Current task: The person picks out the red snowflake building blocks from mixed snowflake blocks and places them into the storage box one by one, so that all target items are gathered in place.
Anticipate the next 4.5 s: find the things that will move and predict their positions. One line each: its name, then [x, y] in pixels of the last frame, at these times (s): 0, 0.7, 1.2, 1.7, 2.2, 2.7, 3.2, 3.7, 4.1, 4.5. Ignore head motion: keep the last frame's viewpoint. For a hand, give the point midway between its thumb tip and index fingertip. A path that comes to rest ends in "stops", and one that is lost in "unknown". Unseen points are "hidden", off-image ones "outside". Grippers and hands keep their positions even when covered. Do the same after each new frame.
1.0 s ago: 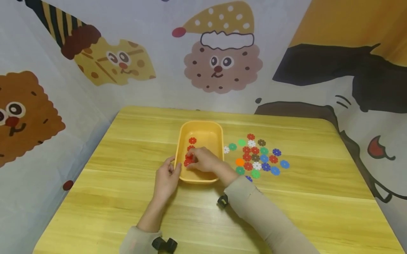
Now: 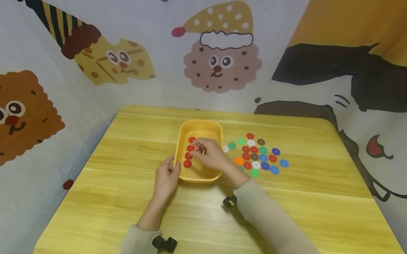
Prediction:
right hand: [191, 151] [213, 147] [224, 149] [233, 154] [241, 156] [248, 161] [248, 168] stops

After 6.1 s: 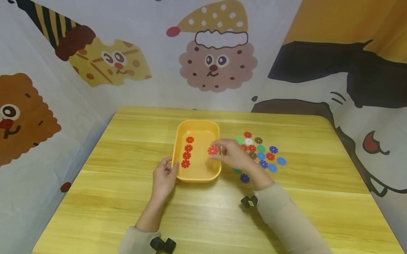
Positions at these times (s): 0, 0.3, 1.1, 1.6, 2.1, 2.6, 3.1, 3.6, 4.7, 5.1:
red snowflake block: [212, 150] [205, 153] [190, 160] [183, 172] stops
right hand: [211, 152] [203, 156] [188, 164] [183, 173] [190, 159] [209, 152] [224, 150] [234, 149] [245, 157] [245, 157]

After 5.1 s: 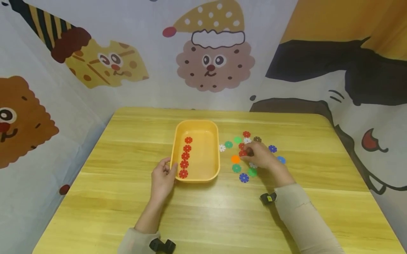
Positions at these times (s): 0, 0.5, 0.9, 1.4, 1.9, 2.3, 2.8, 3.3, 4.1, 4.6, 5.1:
red snowflake block: [243, 154] [242, 155] [241, 154] [239, 150] [232, 143] [221, 139] [213, 137] [206, 135] [201, 136] [200, 142] [200, 142]
right hand: [244, 157] [243, 158] [241, 156] [238, 153] [231, 144] [220, 141] [212, 138] [205, 136] [200, 137] [200, 134] [209, 134]

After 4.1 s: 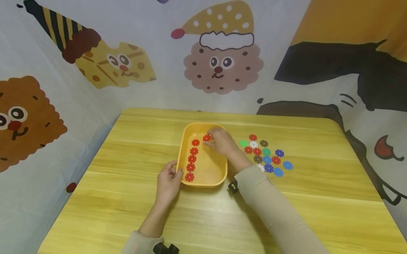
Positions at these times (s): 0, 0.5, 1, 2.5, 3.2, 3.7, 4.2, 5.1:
red snowflake block: [248, 150] [248, 150] [248, 150] [248, 150] [247, 153] [247, 152] [245, 146] [217, 140]
right hand: [206, 139] [206, 136] [215, 136] [250, 150] [248, 154] [245, 154] [243, 148] [216, 142]

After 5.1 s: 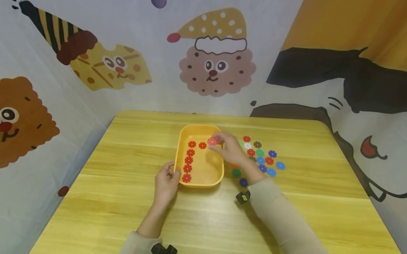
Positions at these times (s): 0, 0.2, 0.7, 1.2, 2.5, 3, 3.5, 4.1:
red snowflake block: [212, 141] [208, 142] [203, 146] [202, 150] [202, 154] stops
right hand: [211, 143] [207, 143] [201, 147] [200, 151] [222, 138] [237, 141] [247, 146] [251, 151]

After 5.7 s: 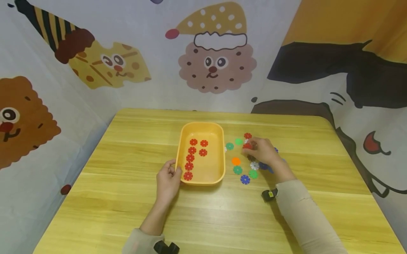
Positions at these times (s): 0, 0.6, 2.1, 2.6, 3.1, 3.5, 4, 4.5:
red snowflake block: [247, 146] [236, 144] [203, 152] [204, 159] stops
right hand: [246, 148] [235, 146] [202, 156] [202, 155] [203, 152] [212, 138] [230, 133] [243, 131]

